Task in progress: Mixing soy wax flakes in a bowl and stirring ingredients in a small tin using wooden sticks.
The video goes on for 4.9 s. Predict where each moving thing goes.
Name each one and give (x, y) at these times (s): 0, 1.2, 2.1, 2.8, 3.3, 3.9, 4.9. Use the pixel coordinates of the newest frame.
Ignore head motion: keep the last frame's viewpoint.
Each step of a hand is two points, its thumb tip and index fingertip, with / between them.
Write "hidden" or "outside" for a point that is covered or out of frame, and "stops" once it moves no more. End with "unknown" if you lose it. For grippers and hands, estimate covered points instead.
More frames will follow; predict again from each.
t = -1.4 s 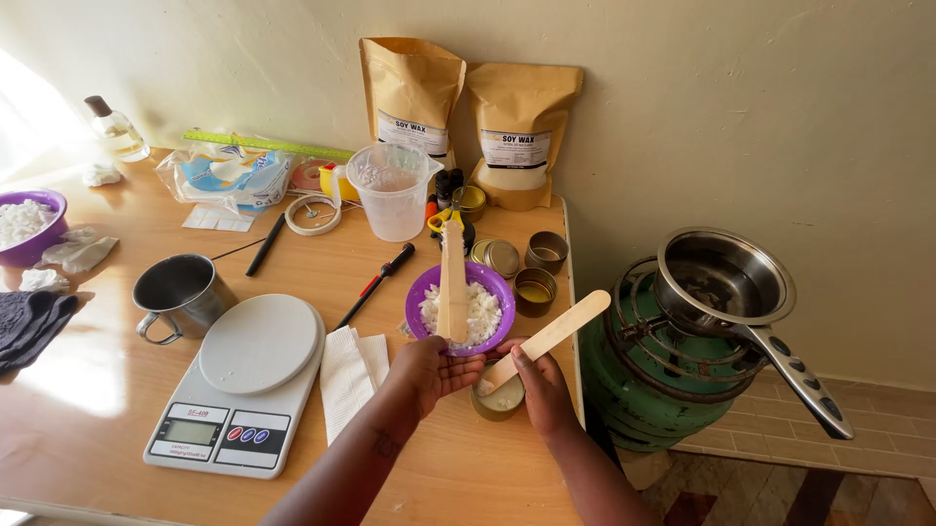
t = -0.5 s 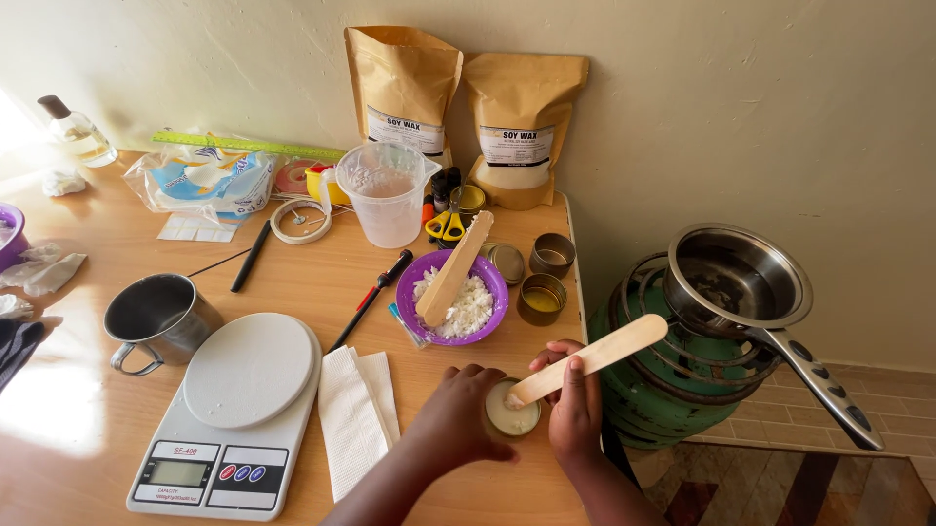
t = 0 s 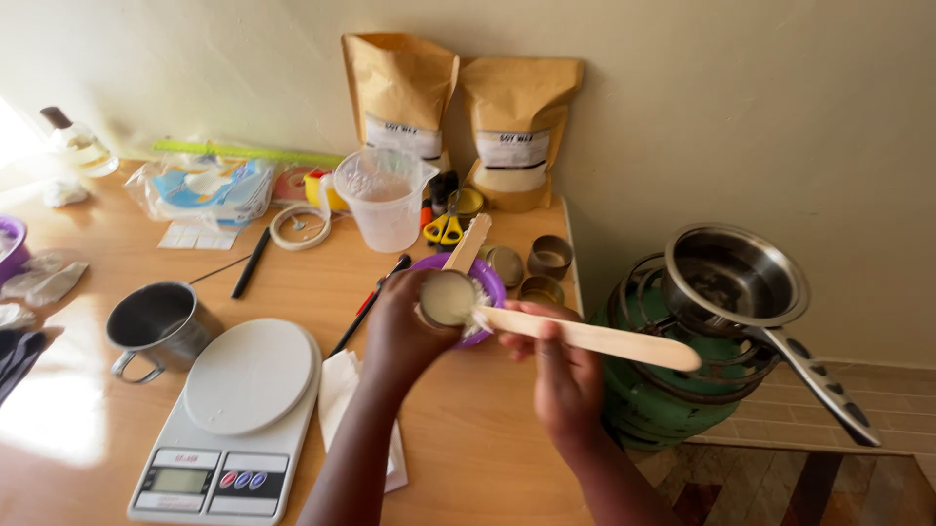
small round tin of white wax: (446, 298) (448, 283) (431, 285) (447, 298) (487, 413) stops
wide wooden craft stick: (588, 338) (517, 351) (544, 319) (538, 312) (545, 302) (521, 311) (529, 304)
left hand: (461, 321)/(445, 272) (432, 300)/(453, 278) (422, 300)/(431, 268) (465, 317)/(431, 272) (471, 450)/(497, 391) (430, 307)/(422, 299) (425, 305)/(422, 296)
right hand: (547, 329)/(523, 309) (478, 333)/(486, 319) (510, 304)/(513, 296) (517, 298)/(501, 285) (535, 296)/(515, 279) (503, 307)/(501, 292) (515, 302)/(512, 289)

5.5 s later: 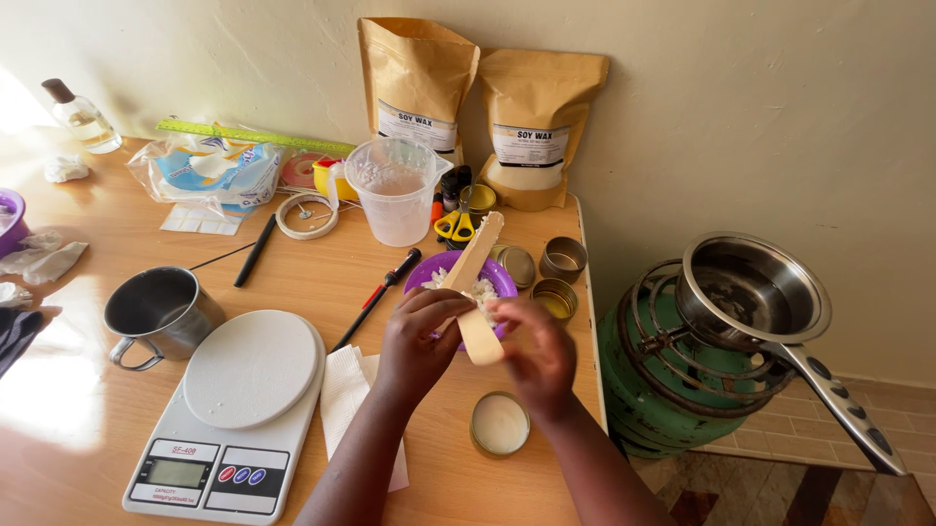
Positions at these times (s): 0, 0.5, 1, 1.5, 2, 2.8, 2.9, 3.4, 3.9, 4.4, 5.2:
wide wooden craft stick: (477, 332) (342, 269) (324, 285) (392, 298) (393, 299) (398, 300) (389, 303) (391, 302) (391, 303) (376, 299) (378, 302)
wide wooden craft stick: (471, 260) (461, 273) (478, 296) (507, 335) (495, 328) (506, 331) (515, 324) (489, 341) (495, 335) (537, 319) (500, 327)
left hand: (470, 310)/(475, 308) (386, 278)/(390, 300) (369, 273)/(371, 288) (423, 287)/(423, 303) (430, 290)/(433, 305) (438, 293)/(436, 307) (427, 295)/(424, 308) (431, 294)/(425, 307) (438, 293)/(434, 305) (419, 286)/(417, 295) (381, 284)/(400, 286)
right hand: (490, 352)/(496, 313) (481, 279)/(461, 284) (490, 273)/(479, 265) (509, 334)/(508, 321) (499, 324)/(494, 313) (493, 320)/(490, 313) (511, 318)/(508, 310) (482, 339)/(480, 329) (488, 328)/(482, 320) (533, 314)/(530, 310) (501, 336)/(497, 325)

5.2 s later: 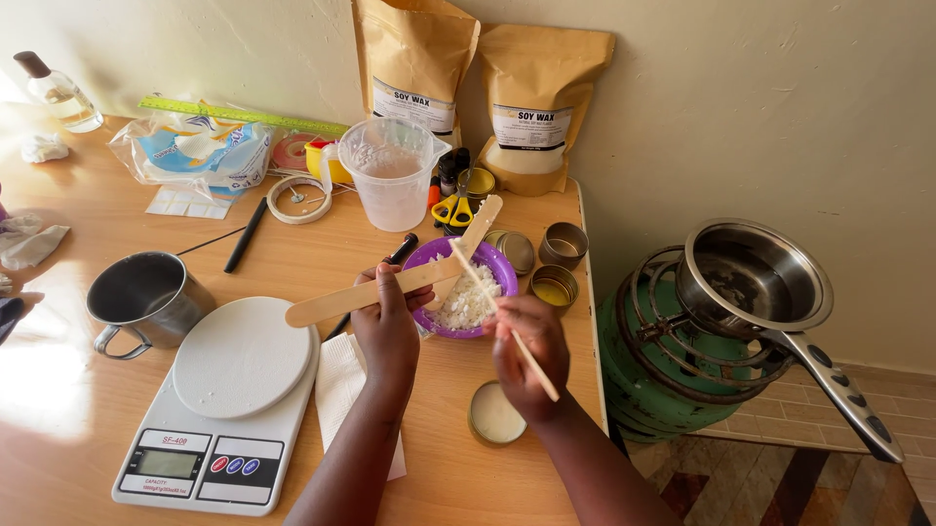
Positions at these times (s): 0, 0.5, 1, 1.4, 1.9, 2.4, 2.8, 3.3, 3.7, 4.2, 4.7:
wide wooden craft stick: (505, 320) (475, 318) (486, 315) (455, 333) (452, 333) (449, 336) (458, 328) (461, 328) (458, 329) (469, 325) (451, 338)
left hand: (377, 273)/(397, 275) (366, 271)/(386, 275) (373, 266)/(391, 272) (381, 268)/(400, 272) (377, 268)/(395, 273) (376, 269)/(393, 276) (377, 269)/(395, 276) (370, 268)/(385, 275) (372, 274)/(384, 279) (365, 269)/(377, 275) (358, 268)/(377, 272)
right hand: (503, 328)/(498, 316) (473, 328)/(474, 332) (483, 328)/(484, 326) (456, 354)/(452, 337) (451, 356)/(453, 349) (452, 360)/(453, 354) (458, 347)/(459, 339) (460, 349)/(466, 349) (455, 344)/(462, 353) (466, 339)/(472, 356) (455, 359)/(455, 358)

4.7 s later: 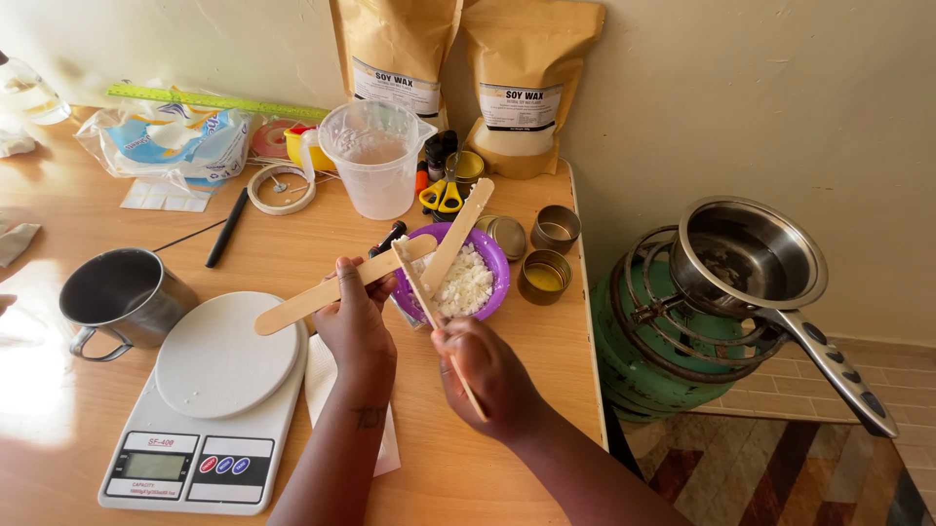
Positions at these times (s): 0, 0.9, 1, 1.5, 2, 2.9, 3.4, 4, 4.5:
wide wooden craft stick: (347, 283) (352, 286) (349, 286) (350, 286) (349, 287) (346, 279) (355, 274) (363, 272) (365, 272)
wide wooden craft stick: (439, 330) (442, 331) (453, 328) (448, 332) (446, 331) (481, 305) (443, 322) (487, 296) (464, 308)
left hand: (341, 261)/(361, 264) (346, 263)/(363, 266) (342, 263)/(360, 265) (343, 263)/(360, 265) (343, 263)/(360, 267) (341, 254)/(355, 259) (360, 252)/(371, 256) (362, 260)/(370, 248) (335, 260)/(376, 247)
right hand: (444, 352)/(444, 350) (446, 351)/(450, 353) (453, 346)/(461, 355) (449, 349)/(451, 349) (447, 351)/(447, 348) (484, 314)/(481, 321) (442, 343)/(440, 341) (485, 308)/(477, 285) (463, 326)/(446, 298)

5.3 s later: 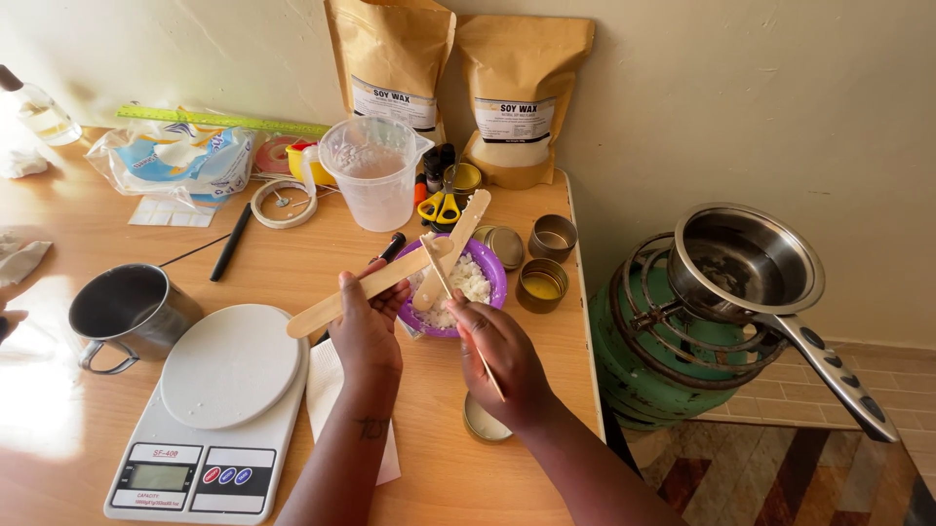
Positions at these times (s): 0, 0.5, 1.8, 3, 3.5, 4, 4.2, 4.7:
wide wooden craft stick: (464, 317) (451, 326) (444, 341) (501, 306) (475, 324) (452, 337) (463, 324) (444, 344)
right hand: (462, 329)/(446, 299) (454, 341)/(442, 312) (445, 352)/(428, 332) (505, 305)/(493, 287) (472, 323)/(468, 311) (446, 341)/(448, 341) (458, 323)/(457, 327) (441, 353)/(445, 349)

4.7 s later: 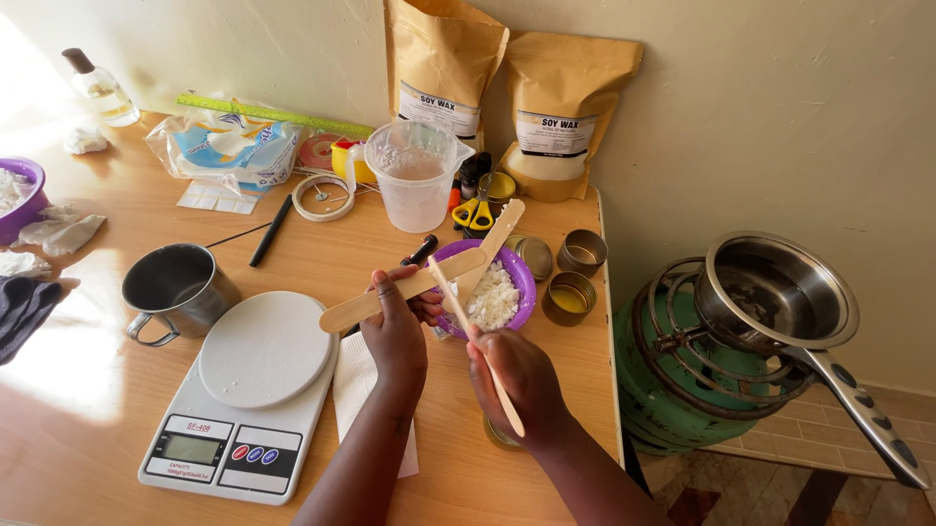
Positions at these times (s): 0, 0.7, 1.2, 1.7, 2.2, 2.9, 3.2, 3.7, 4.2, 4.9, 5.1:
wide wooden craft stick: (477, 346) (483, 341) (535, 319) (494, 340) (533, 321) (535, 317) (535, 317) (509, 328) (540, 312) (513, 331) (530, 318)
right hand: (472, 355)/(478, 351) (478, 348)/(483, 353) (533, 316)/(531, 314) (488, 348)/(493, 352) (531, 324)/(531, 310) (539, 316)/(533, 305) (540, 315)/(533, 306) (515, 326)/(506, 316) (545, 311)/(539, 305) (526, 330)/(512, 329) (539, 315)/(530, 313)

